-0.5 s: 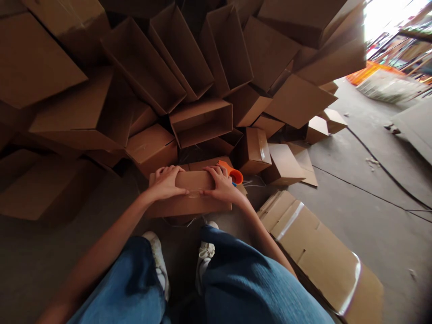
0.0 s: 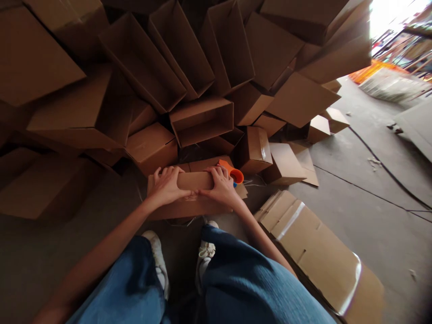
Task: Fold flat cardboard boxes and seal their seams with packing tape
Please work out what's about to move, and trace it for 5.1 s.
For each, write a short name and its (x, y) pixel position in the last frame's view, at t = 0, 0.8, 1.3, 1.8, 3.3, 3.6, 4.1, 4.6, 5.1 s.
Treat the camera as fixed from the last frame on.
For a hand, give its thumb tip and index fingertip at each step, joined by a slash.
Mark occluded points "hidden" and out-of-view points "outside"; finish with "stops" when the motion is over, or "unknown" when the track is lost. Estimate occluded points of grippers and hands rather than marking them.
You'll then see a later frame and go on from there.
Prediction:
left hand: (191, 190)/(183, 175) (187, 191)/(184, 176) (187, 192)/(184, 177) (187, 191)/(184, 177) (176, 184)/(175, 168) (179, 183)/(172, 171) (176, 186)/(172, 172) (161, 185)/(169, 170) (156, 190)/(163, 167)
right hand: (197, 189)/(203, 172) (211, 189)/(204, 172) (204, 190)/(205, 173) (197, 188)/(205, 174) (218, 184)/(216, 164) (215, 183)/(218, 168) (216, 184)/(218, 169) (221, 186)/(219, 170) (226, 187)/(220, 167)

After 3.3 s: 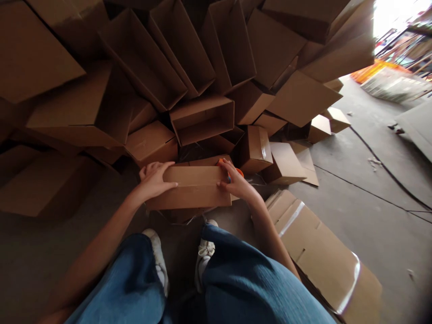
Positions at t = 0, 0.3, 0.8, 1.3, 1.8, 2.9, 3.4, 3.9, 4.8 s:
left hand: (175, 182)/(174, 166) (179, 181)/(172, 169) (176, 185)/(171, 171) (161, 183)/(169, 169) (156, 189)/(162, 165) (168, 179)/(163, 167) (175, 177)/(165, 169) (171, 174)/(164, 169) (155, 173)/(158, 164)

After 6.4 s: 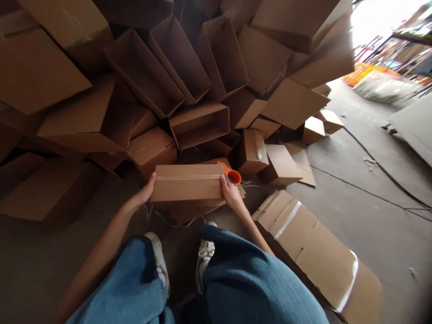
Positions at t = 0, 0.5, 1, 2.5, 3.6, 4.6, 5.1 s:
brown cardboard box: (188, 184) (196, 169) (192, 198) hidden hidden hidden hidden
brown cardboard box: (194, 210) (194, 210) (194, 210) (194, 210) (204, 187) (214, 163) (199, 185)
orange and blue tape dispenser: (231, 175) (231, 175) (231, 175) (231, 175) (238, 175) (288, 216) (288, 216)
left hand: (160, 170)/(170, 175) (138, 158)/(158, 160) (163, 199)/(165, 197) (154, 179)/(160, 184) (189, 216)/(186, 195) (184, 176)/(177, 178) (184, 203)/(178, 209)
right hand: (221, 175)/(216, 180) (264, 171)/(239, 167) (222, 208)/(224, 210) unknown

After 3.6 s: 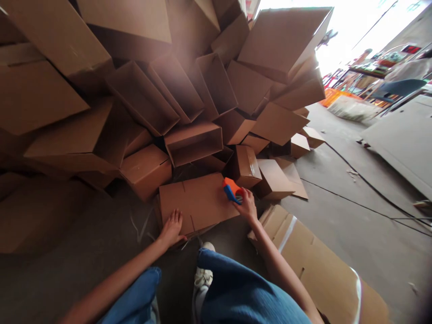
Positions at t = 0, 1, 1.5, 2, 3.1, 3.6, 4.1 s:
brown cardboard box: (199, 204) (209, 182) (194, 206) (199, 222) (195, 197) (196, 193) (194, 198)
orange and blue tape dispenser: (233, 191) (285, 237) stops
left hand: (183, 238)/(181, 213) (178, 194)/(172, 197) (178, 225)/(172, 232) (194, 226)/(194, 218) (159, 205)/(169, 188) (160, 186)/(153, 189) (165, 182)/(157, 207)
right hand: (233, 201)/(241, 187) (240, 198)/(237, 193) (198, 184)/(208, 177) (192, 197)/(204, 188) (232, 185)/(233, 192) (225, 187)/(230, 172) (229, 190)/(237, 190)

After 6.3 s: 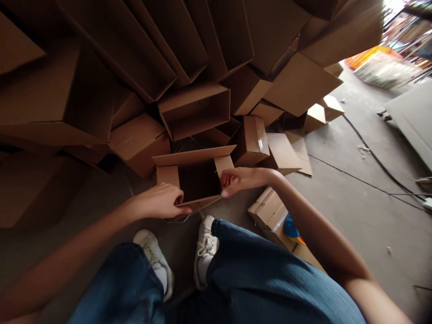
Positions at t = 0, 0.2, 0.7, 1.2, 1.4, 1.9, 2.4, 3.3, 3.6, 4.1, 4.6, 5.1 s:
left hand: (193, 211)/(181, 209) (192, 206)/(178, 209) (192, 204)/(174, 205) (191, 185)/(175, 182) (190, 183)/(174, 179) (187, 183)/(172, 185) (175, 187)/(170, 157) (174, 182)/(172, 179) (174, 183)/(174, 181) stops
right hand: (221, 195)/(225, 188) (225, 201)/(228, 194) (224, 193)/(232, 192) (218, 186)/(222, 175) (214, 186)/(211, 156) (207, 191)/(195, 156) (209, 190)/(199, 158) (201, 177)/(198, 175) (203, 175)/(202, 179) (201, 179)/(200, 176) (201, 178)/(199, 176) (205, 177)/(198, 173)

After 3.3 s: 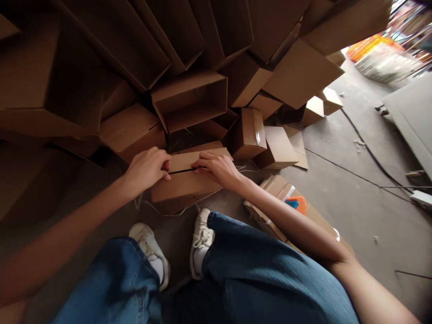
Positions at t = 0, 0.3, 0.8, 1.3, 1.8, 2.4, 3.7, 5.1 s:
left hand: (168, 174)/(166, 172) (168, 176)/(168, 174) (167, 179)/(168, 172) (167, 179)/(168, 172) (168, 178)/(171, 171) (167, 179)/(172, 171) (172, 181)/(172, 175) (183, 183)/(175, 179)
right hand: (195, 169)/(193, 168) (198, 168)/(197, 171) (196, 171)/(195, 168) (196, 171)/(194, 168) (200, 169)/(193, 166) (200, 174)/(195, 168) (199, 172)/(197, 158) unknown

